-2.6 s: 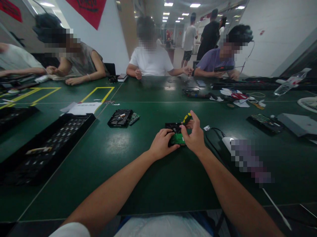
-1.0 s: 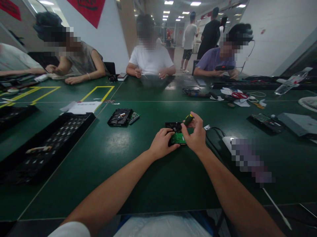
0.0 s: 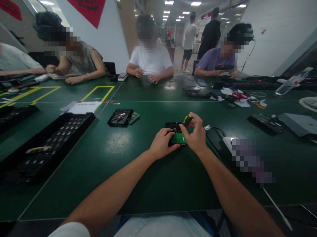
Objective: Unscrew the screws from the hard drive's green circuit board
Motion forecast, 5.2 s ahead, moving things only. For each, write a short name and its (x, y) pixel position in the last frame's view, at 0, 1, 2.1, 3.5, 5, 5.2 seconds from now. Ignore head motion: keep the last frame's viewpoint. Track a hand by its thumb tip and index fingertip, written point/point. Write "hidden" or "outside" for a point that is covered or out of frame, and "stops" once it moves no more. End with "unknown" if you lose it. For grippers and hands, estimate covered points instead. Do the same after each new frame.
right hand: (181, 125)/(191, 112) (180, 126)/(190, 112) (181, 126)/(190, 111) (183, 125)/(192, 110) (179, 126)/(183, 122) (180, 126)/(182, 124)

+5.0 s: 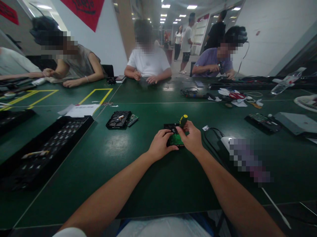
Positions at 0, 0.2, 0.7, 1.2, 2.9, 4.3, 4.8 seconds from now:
black hard drive with green circuit board: (174, 136) (174, 136) (174, 137) (174, 137) (175, 137) (168, 139) (162, 140)
yellow and black screwdriver: (183, 122) (183, 122) (183, 122) (183, 121) (171, 122) (158, 126) (143, 124)
left hand: (178, 148)/(175, 134) (178, 148)/(174, 132) (176, 149)/(170, 130) (170, 150)/(170, 133) (179, 121)/(181, 116) (162, 125)/(163, 122) (148, 125)/(143, 119)
right hand: (178, 127)/(181, 124) (178, 127)/(180, 126) (179, 127)/(181, 128) (179, 127)/(180, 128) (174, 150)/(180, 126) (175, 149)/(175, 127) (171, 149)/(168, 133)

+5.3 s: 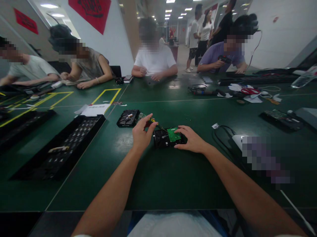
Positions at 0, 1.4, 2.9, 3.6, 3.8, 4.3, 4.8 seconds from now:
yellow and black screwdriver: (152, 122) (157, 124) (167, 118) (178, 119) (177, 118) (176, 120) (173, 119)
left hand: (156, 123)/(153, 115) (162, 126)/(156, 117) (174, 119)/(176, 114) (184, 113)/(182, 112) (181, 110)/(180, 111) (181, 113)/(180, 114) (178, 112)/(176, 114)
right hand: (176, 147)/(175, 133) (176, 147)/(175, 133) (175, 148)/(175, 132) (178, 147)/(179, 127) (178, 147)/(179, 127) (178, 147)/(178, 129) (178, 147)/(178, 130)

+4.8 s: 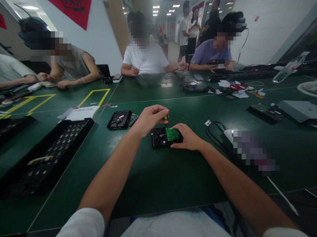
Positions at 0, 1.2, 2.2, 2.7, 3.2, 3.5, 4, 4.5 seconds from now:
right hand: (173, 146)/(171, 129) (173, 147)/(171, 129) (173, 146)/(171, 129) (173, 146)/(171, 129) (173, 146)/(171, 129) (173, 147)/(171, 129) (173, 146)/(171, 129) (174, 133)/(174, 130)

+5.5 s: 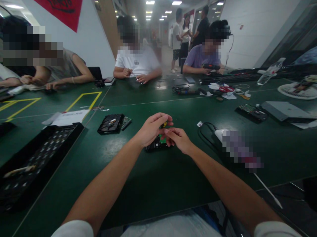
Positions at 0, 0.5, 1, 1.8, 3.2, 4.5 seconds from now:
yellow and black screwdriver: (164, 125) (163, 124) (158, 120) stops
left hand: (169, 116)/(170, 119) (167, 114)/(168, 118) (159, 110)/(161, 113) (162, 113)/(162, 114) (164, 116)/(166, 115) (163, 114)/(164, 113)
right hand: (165, 130)/(165, 136) (167, 131)/(170, 133) (174, 128)/(176, 129) (169, 132)/(169, 130) stops

